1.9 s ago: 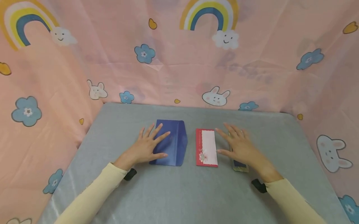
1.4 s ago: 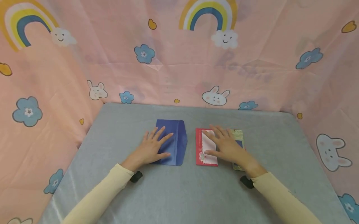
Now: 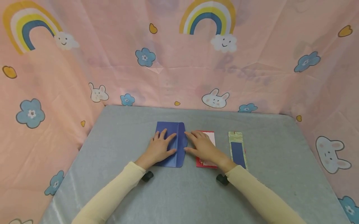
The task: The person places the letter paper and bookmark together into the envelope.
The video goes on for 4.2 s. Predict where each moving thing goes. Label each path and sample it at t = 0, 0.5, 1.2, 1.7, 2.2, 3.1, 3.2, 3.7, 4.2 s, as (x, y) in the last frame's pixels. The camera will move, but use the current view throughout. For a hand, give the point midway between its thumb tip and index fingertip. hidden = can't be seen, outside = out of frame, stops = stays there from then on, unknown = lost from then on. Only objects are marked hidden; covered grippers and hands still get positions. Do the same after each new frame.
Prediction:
right hand: (190, 140) (187, 140) (186, 139) stops

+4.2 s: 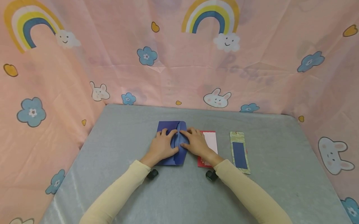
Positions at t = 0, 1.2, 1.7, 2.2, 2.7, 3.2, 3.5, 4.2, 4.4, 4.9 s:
right hand: (185, 137) (186, 136) (186, 136) (189, 135) (193, 134) (202, 136) (209, 137) (214, 139) (216, 139) (217, 142)

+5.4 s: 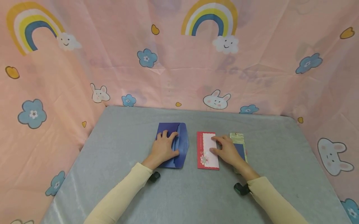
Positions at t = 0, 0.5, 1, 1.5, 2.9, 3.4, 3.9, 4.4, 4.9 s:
red and white floral letter paper: (208, 151) (208, 151) (207, 151) (207, 151) (207, 150) (206, 148) (206, 146) (203, 145) (198, 146)
right hand: (216, 144) (216, 143) (215, 144) (215, 144) (215, 142) (215, 139) (215, 138) (212, 137) (207, 137)

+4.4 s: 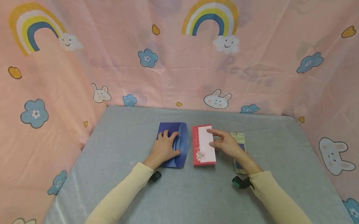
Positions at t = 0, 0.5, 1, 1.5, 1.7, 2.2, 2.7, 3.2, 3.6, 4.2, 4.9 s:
red and white floral letter paper: (204, 145) (199, 145) (195, 144) (193, 145) (193, 144) (191, 144) (190, 144) (190, 143) (188, 144) (184, 143) (183, 143)
right hand: (213, 136) (208, 136) (204, 136) (201, 136) (202, 136) (200, 136) (199, 136) (199, 136) (197, 136) (194, 136) (193, 136)

